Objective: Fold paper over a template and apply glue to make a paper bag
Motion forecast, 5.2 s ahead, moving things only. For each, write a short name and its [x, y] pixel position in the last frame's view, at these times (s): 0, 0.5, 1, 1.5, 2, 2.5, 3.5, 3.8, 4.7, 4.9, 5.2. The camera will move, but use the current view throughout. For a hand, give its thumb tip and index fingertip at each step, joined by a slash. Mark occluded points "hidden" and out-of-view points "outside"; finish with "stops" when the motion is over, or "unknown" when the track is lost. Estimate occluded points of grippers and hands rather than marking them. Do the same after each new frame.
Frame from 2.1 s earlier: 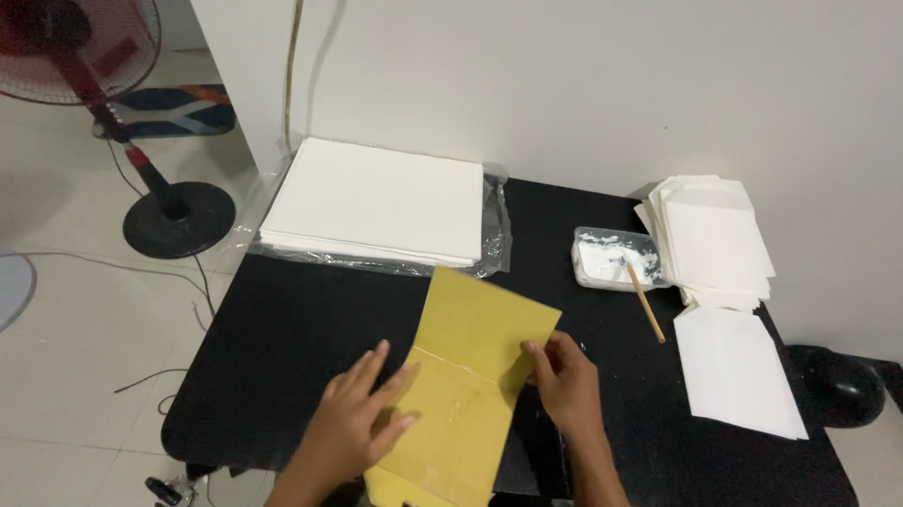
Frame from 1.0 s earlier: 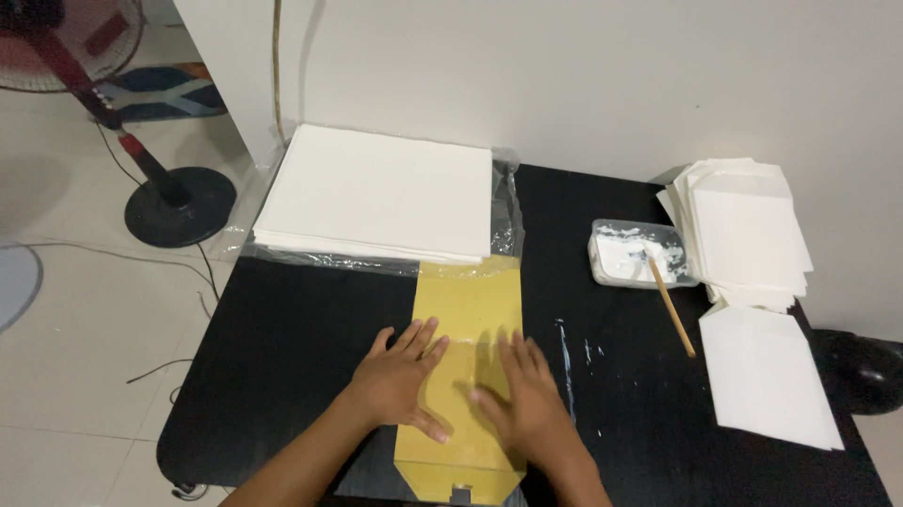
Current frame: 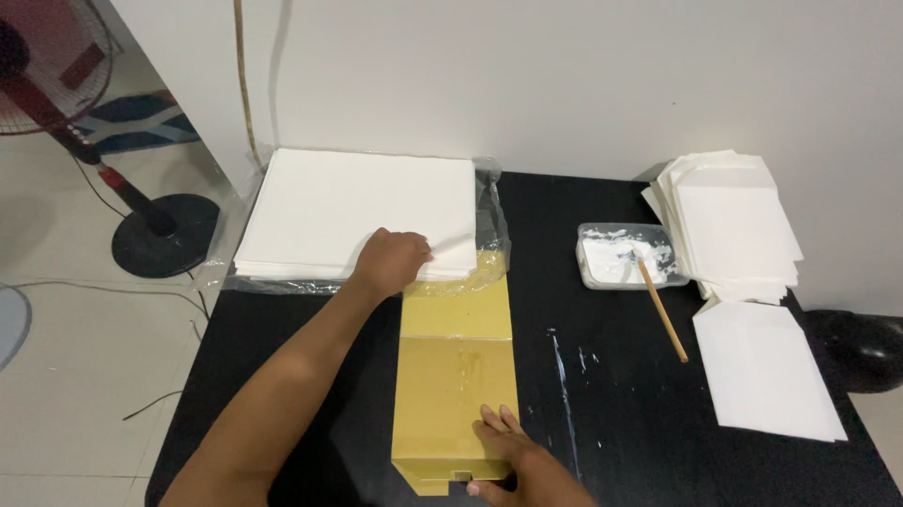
yellow cardboard template: [456, 373] [436, 375] [472, 278] [454, 364] [445, 361] [435, 350] [426, 351] [424, 353] [429, 355] stops
white paper sheet: [365, 210] [345, 210] [396, 405] [331, 422] [293, 450] [302, 452] [324, 400] [348, 405] stops
left hand: [428, 253]/[422, 261] [387, 223]/[386, 236] [299, 299]/[299, 304] [221, 363]/[214, 351] [197, 453]/[198, 439] [194, 455]/[199, 419] [315, 503]/[287, 459] outside/[313, 462] [304, 498]/[270, 440] [247, 435]/[219, 413] [301, 362]/[289, 387]
right hand: [471, 487]/[474, 422] [447, 493]/[457, 421] [451, 499]/[441, 451] [484, 452]/[475, 436] [466, 441]/[467, 428] [463, 423]/[468, 403] [438, 432]/[435, 424] [443, 436]/[442, 433] [449, 446]/[451, 444] [453, 448]/[455, 449] [455, 455]/[456, 450]

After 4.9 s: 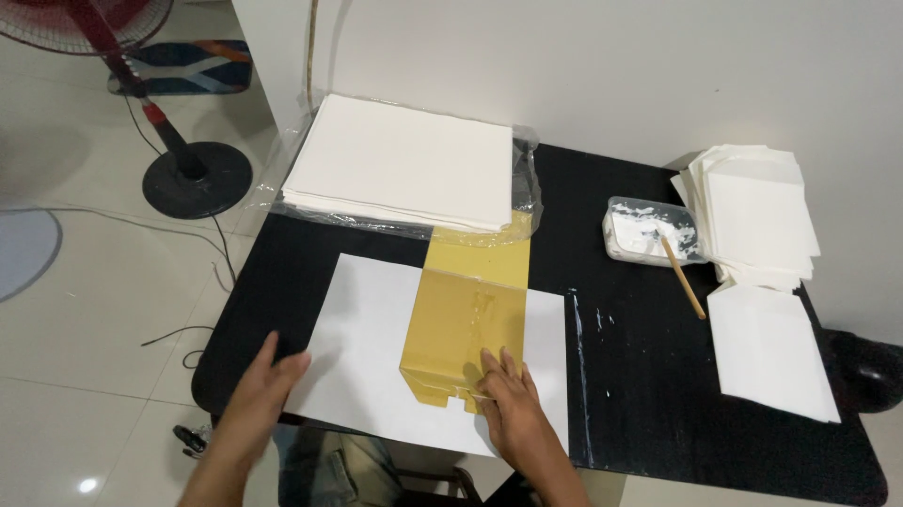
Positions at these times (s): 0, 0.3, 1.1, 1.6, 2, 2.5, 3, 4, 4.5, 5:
yellow cardboard template: [470, 313] [473, 312] [497, 283] [506, 298] [509, 302] stops
white paper sheet: [395, 352] [395, 349] [454, 370] [459, 371] [459, 376] [456, 376] [456, 379] [468, 370] stops
left hand: [303, 354]/[271, 336] [352, 298]/[339, 320] [443, 340]/[429, 295] [443, 362]/[437, 312] [448, 354]/[431, 299] [451, 337]/[431, 288] [460, 343]/[473, 312] [478, 371]/[475, 307] stops
right hand: [482, 398]/[484, 400] [483, 406]/[484, 401] [473, 432]/[478, 401] [481, 421]/[475, 409] [476, 426]/[479, 420] [477, 402]/[481, 400] [477, 402]/[490, 389] [499, 417]/[544, 375] [508, 404]/[551, 374] [523, 396]/[574, 364]

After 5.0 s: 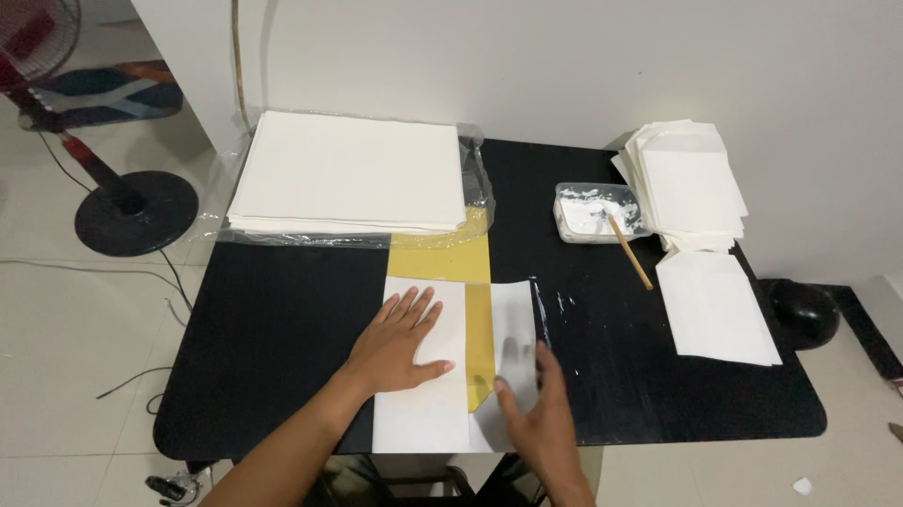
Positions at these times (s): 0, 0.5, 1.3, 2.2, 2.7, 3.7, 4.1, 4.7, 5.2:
white paper sheet: [444, 363] [441, 361] [428, 377] [434, 364] stops
left hand: [451, 365]/[439, 303] [448, 367]/[437, 303] [442, 358]/[455, 300] [441, 322]/[437, 289] [443, 322]/[438, 287] [462, 373]/[443, 302] stops
right hand: [496, 384]/[542, 345] [503, 360]/[510, 375] [449, 355]/[456, 357] [460, 321]/[456, 299] [449, 300]/[478, 266] [463, 303]/[461, 310] [463, 312]/[464, 313] [461, 329]/[461, 297] [455, 336]/[454, 300]

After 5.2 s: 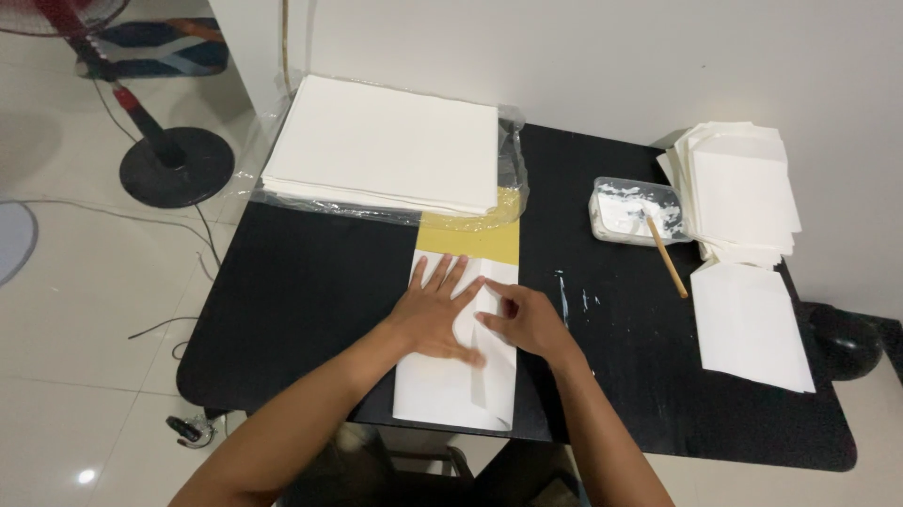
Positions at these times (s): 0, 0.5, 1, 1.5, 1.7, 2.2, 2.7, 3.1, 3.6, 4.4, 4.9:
white paper sheet: [459, 344] [460, 346] [459, 346] [458, 347] [462, 345] [462, 338] [469, 342] [481, 356] [490, 351] stops
wooden glue brush: [666, 255] [666, 255] [666, 255] [666, 255] [666, 255] [666, 255] [666, 255] [666, 255] [710, 256] [777, 264] [778, 308]
left hand: [491, 365]/[482, 280] [475, 310]/[472, 271] [476, 312]/[488, 284] [475, 314]/[489, 282] [478, 313]/[491, 281] [477, 306]/[488, 271] [478, 307]/[478, 262] [534, 297]/[530, 261] [551, 311]/[559, 291] [547, 317]/[550, 302] [543, 310]/[550, 296]
right hand: [483, 323]/[486, 286] [488, 314]/[497, 286] [481, 328]/[487, 295] [473, 421]/[489, 365] [481, 461]/[496, 403] [475, 436]/[498, 385] [523, 407]/[545, 372] [648, 338]/[693, 326] [700, 249]/[701, 242] [775, 252]/[754, 253] [789, 301]/[768, 298]

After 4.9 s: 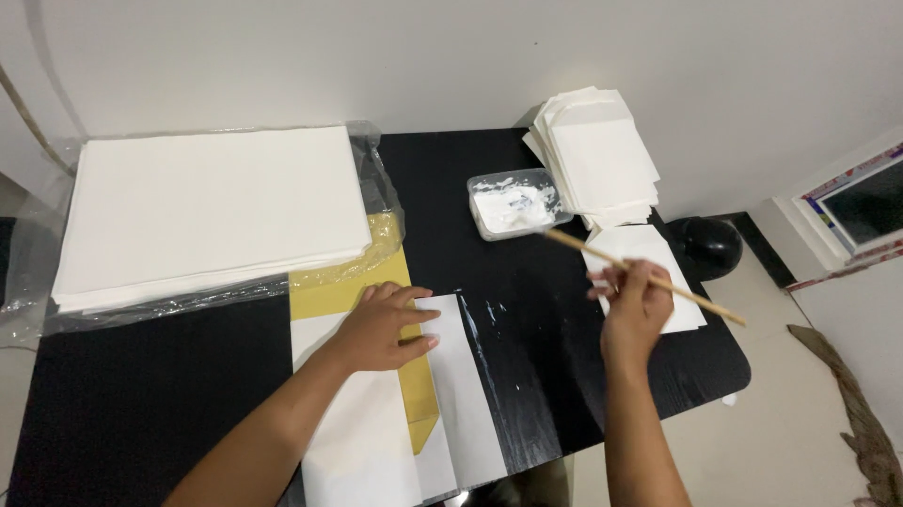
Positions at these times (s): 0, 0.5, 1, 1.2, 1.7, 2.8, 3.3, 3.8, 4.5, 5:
wooden glue brush: [638, 275] [621, 219] [634, 234] [630, 283] [546, 342] [527, 325] [539, 321] [572, 312] [555, 311] [583, 289]
right hand: [646, 262]/[629, 263] [611, 208]/[603, 213] [625, 224]/[615, 219] [615, 265]/[612, 272] [520, 331]/[517, 329] [497, 314]/[495, 317] [512, 311]/[509, 317] [530, 307]/[527, 307] [510, 313]/[508, 319] [535, 289]/[531, 297]

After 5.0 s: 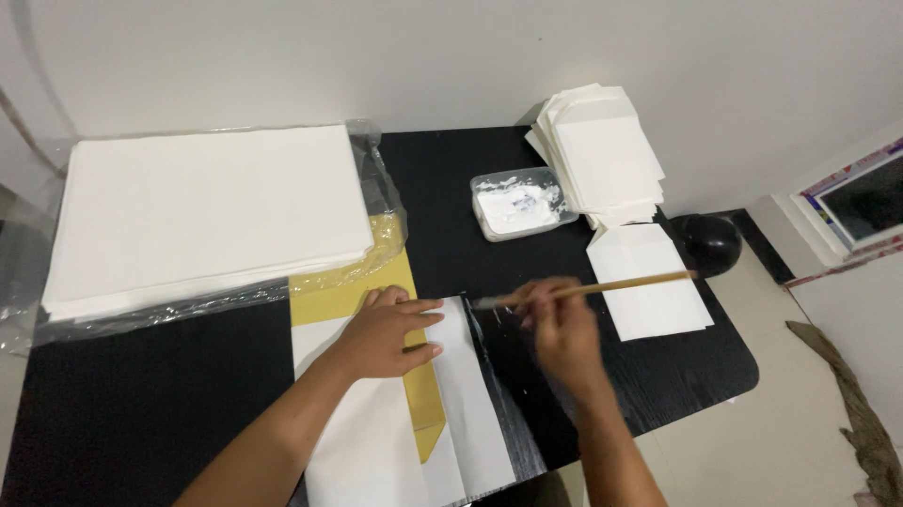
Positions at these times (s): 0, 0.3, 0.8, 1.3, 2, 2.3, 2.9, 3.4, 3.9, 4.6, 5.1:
wooden glue brush: [586, 289] [631, 197] [600, 171] [597, 177] [653, 242] [610, 335] [617, 385] [573, 344] [597, 380] [605, 410] [612, 444]
right hand: [537, 288]/[533, 296] [597, 195]/[590, 198] [570, 183]/[565, 186] [570, 187]/[566, 187] [634, 233]/[626, 237] [576, 331]/[567, 327] [572, 378]/[565, 374] [527, 332]/[523, 336] [549, 379]/[539, 380] [549, 391]/[554, 387] [554, 428]/[550, 433]

